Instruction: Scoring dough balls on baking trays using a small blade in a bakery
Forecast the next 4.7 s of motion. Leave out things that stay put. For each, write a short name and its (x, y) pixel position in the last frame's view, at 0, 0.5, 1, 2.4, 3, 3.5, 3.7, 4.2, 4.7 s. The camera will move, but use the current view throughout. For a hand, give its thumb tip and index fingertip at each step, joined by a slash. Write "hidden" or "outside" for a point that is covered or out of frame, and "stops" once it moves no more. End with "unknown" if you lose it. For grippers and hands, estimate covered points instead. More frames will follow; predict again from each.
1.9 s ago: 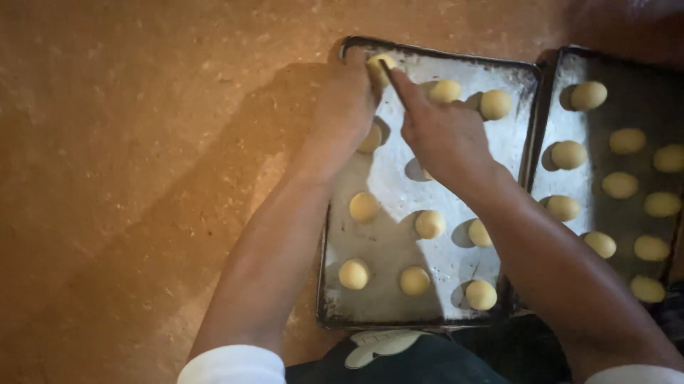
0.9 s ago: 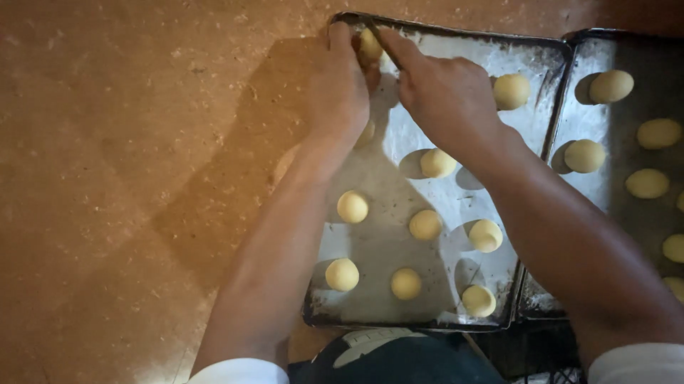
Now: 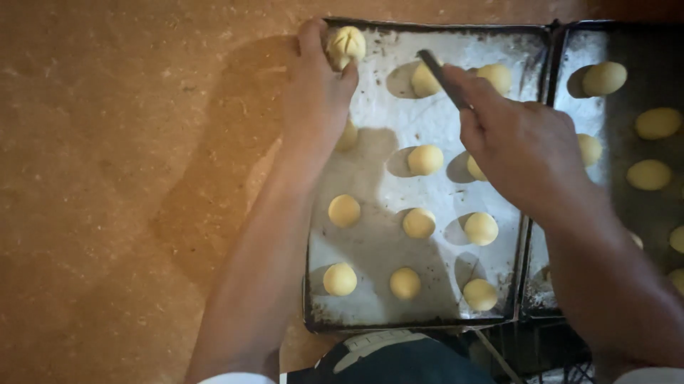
small scoring blade: (439, 76) (442, 70) (455, 86) (513, 85) (506, 71) (511, 71) (525, 98) (367, 144) (364, 161)
left hand: (351, 67)/(325, 25) (425, 94)/(414, 81) (430, 89)/(412, 78) (484, 98)/(473, 82) (481, 90)/(473, 72) (485, 88)/(477, 75) (494, 79)/(478, 73) (336, 166)/(310, 136) (331, 140)/(323, 119)
right hand: (472, 116)/(454, 70) (462, 122)/(449, 65) (482, 128)/(468, 81) (525, 129)/(522, 81) (517, 115)/(518, 68) (530, 116)/(522, 69) (557, 148)/(533, 105) (408, 183)/(380, 144) (407, 200)/(376, 161)

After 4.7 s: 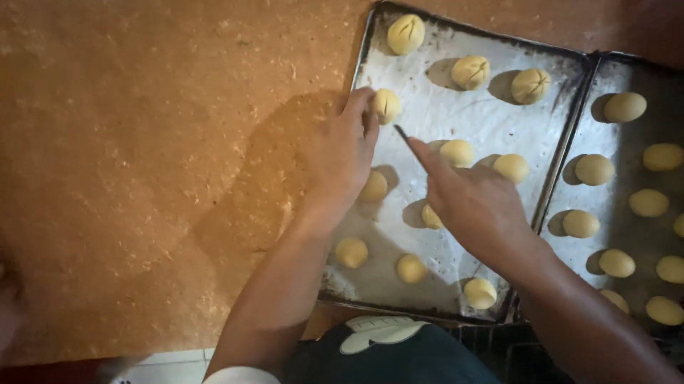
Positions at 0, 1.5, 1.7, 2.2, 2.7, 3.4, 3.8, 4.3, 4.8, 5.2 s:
small scoring blade: (405, 138) (473, 171) (482, 176) (476, 156) (473, 146) (478, 151) (501, 184) (478, 155) (546, 192) (547, 206)
left hand: (376, 114)/(372, 93) (442, 171)/(427, 152) (450, 181)/(442, 153) (447, 166)/(437, 149) (438, 165)/(435, 142) (446, 166)/(437, 145) (444, 157)/(444, 136) (445, 156)/(437, 141) (498, 194)/(493, 167) (507, 174)/(502, 158)
right hand: (440, 181)/(417, 139) (487, 214)/(484, 167) (496, 214)/(490, 173) (487, 196)/(477, 149) (485, 195)/(481, 151) (491, 192)/(485, 147) (519, 228)/(510, 191) (498, 203)/(482, 163) (555, 237)/(553, 195) (560, 260)/(554, 213)

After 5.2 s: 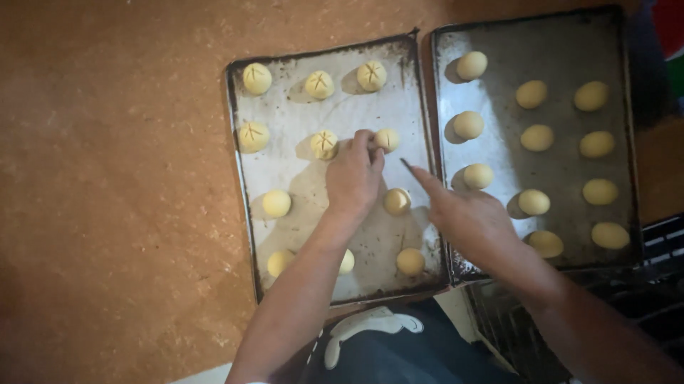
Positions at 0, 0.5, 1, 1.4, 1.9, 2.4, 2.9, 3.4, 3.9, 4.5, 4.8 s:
small scoring blade: (408, 167) (386, 140) (370, 124) (375, 179) (263, 214) (264, 218) (268, 214) (303, 222) (320, 207) (320, 200) (339, 221)
left hand: (380, 152)/(371, 140) (375, 151)/(362, 140) (374, 153)/(360, 138) (350, 176)/(337, 154) (275, 221)/(253, 209) (262, 216)/(248, 203) (257, 205)/(238, 191) (260, 204)/(236, 189) (331, 225)/(316, 211) (320, 215)/(310, 205) (319, 211)/(309, 194)
right hand: (436, 211)/(418, 171) (414, 184)/(392, 142) (400, 159)/(382, 128) (402, 218)/(381, 175) (288, 239)/(265, 208) (294, 244)/(263, 213) (300, 240)/(271, 211) (333, 257)/(305, 218) (348, 245)/(328, 207) (345, 239)/(329, 205) (365, 252)/(346, 222)

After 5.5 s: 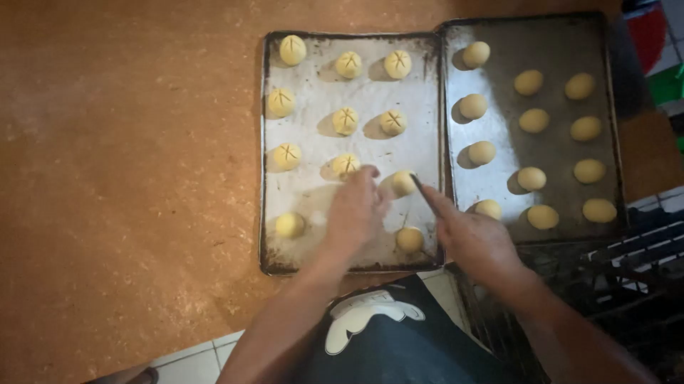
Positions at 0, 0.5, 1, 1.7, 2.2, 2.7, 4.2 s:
small scoring blade: (421, 189) (429, 202) (399, 166) (403, 167) (318, 241) (275, 234) (323, 241)
left hand: (387, 198)/(378, 178) (402, 188)/(391, 177) (397, 191)/(386, 180) (395, 184)/(383, 174) (291, 249)/(269, 229) (284, 238)/(270, 235) (279, 235)/(255, 225)
right hand: (441, 223)/(425, 186) (455, 233)/(435, 203) (424, 196)/(406, 168) (436, 200)/(412, 174) (347, 271)/(320, 231) (312, 270)/(282, 234) (364, 266)/(324, 232)

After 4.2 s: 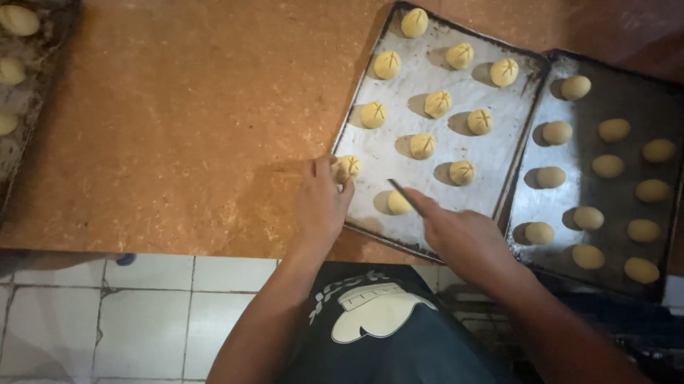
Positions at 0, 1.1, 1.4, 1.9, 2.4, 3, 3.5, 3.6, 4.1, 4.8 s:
small scoring blade: (403, 194) (402, 190) (417, 223) (400, 188) (480, 243) (493, 266) (488, 256) (492, 261) (480, 243) (516, 239)
left hand: (350, 182)/(334, 163) (391, 210)/(382, 194) (386, 194)/(388, 181) (392, 201)/(384, 190) (447, 248)/(444, 220) (451, 229)/(457, 218) (453, 232)/(450, 220) (448, 231)/(449, 215) (449, 236)/(443, 220) (416, 249)/(434, 267)
right hand: (434, 230)/(407, 186) (418, 229)/(405, 189) (436, 256)/(422, 224) (421, 233)/(405, 195) (485, 278)/(486, 236) (514, 310)/(498, 270) (505, 298)/(490, 257) (511, 301)/(498, 269) (497, 284)/(487, 247) (505, 258)/(511, 234)

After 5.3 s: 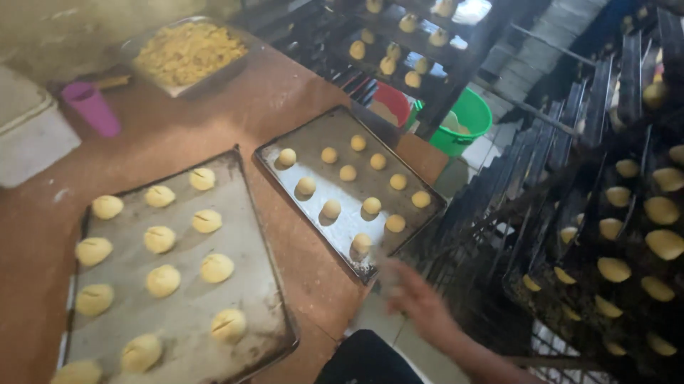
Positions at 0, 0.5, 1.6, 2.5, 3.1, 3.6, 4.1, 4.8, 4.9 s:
small scoring blade: (383, 269) (447, 239) (477, 208) (430, 184) (388, 214) (274, 175) (255, 183) (266, 187) (278, 185)
metal baking tray with dough balls: (233, 188) (227, 88) hidden hidden hidden hidden hidden hidden hidden
metal baking tray with dough balls: (349, 187) (349, 187) (349, 187) (334, 187) (268, 275) stops
right hand: (395, 292)/(391, 264) (452, 255)/(455, 239) (482, 222)/(482, 208) (438, 192)/(432, 179) (399, 223)/(394, 219) (296, 183)/(273, 170) (285, 186)/(262, 182) (292, 186)/(271, 184) (303, 179)/(281, 181)

